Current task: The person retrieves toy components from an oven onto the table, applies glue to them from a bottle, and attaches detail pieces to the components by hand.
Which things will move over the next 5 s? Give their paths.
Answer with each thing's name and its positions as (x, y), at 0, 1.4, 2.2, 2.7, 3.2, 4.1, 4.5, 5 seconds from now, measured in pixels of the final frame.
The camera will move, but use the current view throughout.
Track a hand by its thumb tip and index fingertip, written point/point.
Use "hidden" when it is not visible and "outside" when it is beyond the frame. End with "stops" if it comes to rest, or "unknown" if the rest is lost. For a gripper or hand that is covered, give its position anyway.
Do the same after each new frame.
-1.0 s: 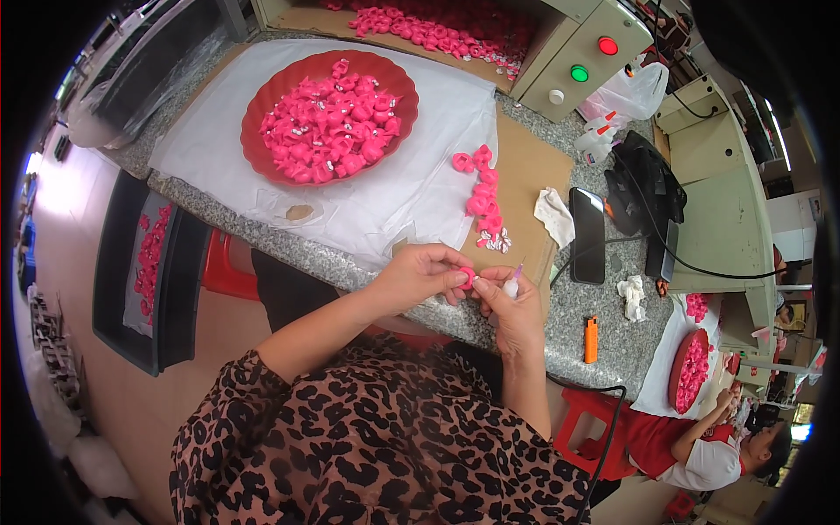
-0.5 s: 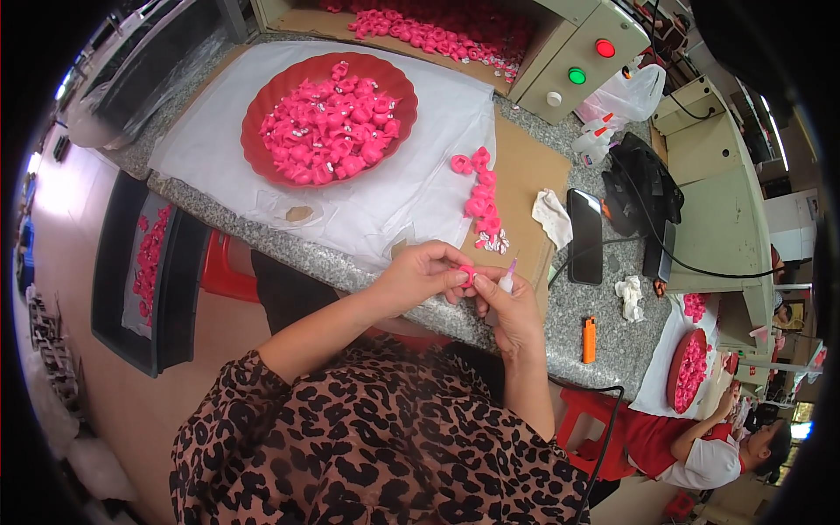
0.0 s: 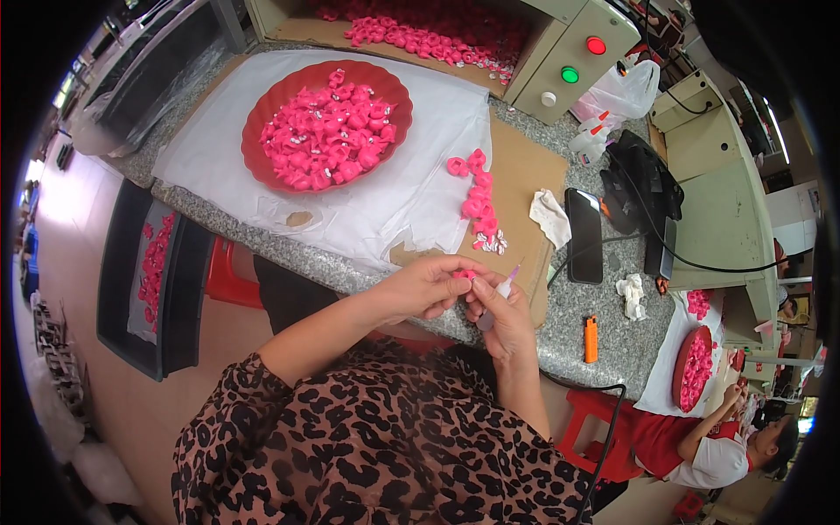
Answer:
small white glue bottle: (496, 301) (492, 308) (490, 303) (507, 301) (515, 292) (514, 307) (506, 306) (505, 306)
pink toy component with white detail: (466, 276) (472, 280) (470, 277) (401, 187) hidden hidden hidden hidden
pink toy component: (470, 209) (470, 209) (470, 209) (470, 209) (470, 208) (451, 258) stops
left hand: (472, 283)/(489, 280) (484, 287)/(490, 290) (473, 286)/(481, 278) (402, 197)/(403, 183) (470, 219)/(463, 199) (457, 270)/(459, 253) stops
right hand: (483, 283)/(474, 276) (490, 284)/(478, 286) (493, 276)/(478, 280) (521, 285)/(509, 281) (529, 283)/(515, 272) (512, 305)/(522, 296) (498, 304)/(514, 297) (498, 304)/(513, 298)

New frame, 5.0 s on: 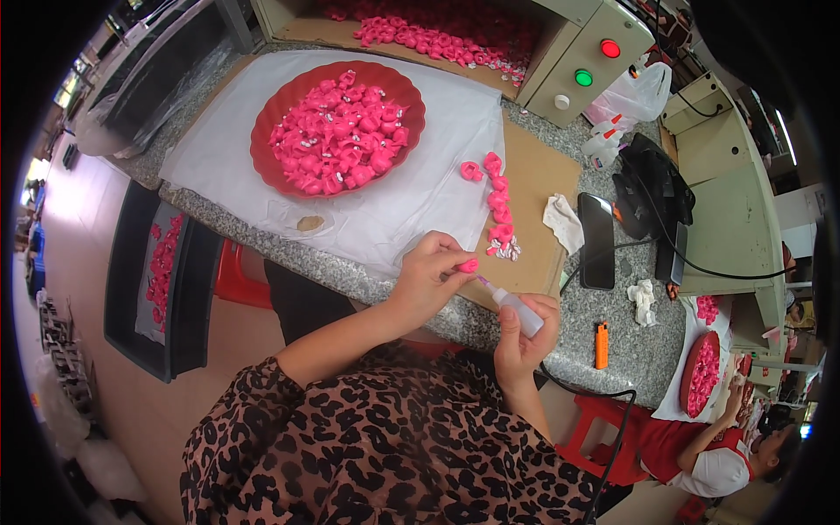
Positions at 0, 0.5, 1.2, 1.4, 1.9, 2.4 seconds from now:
small white glue bottle: (520, 312) (522, 311) (526, 308) (542, 305) (534, 302) hidden

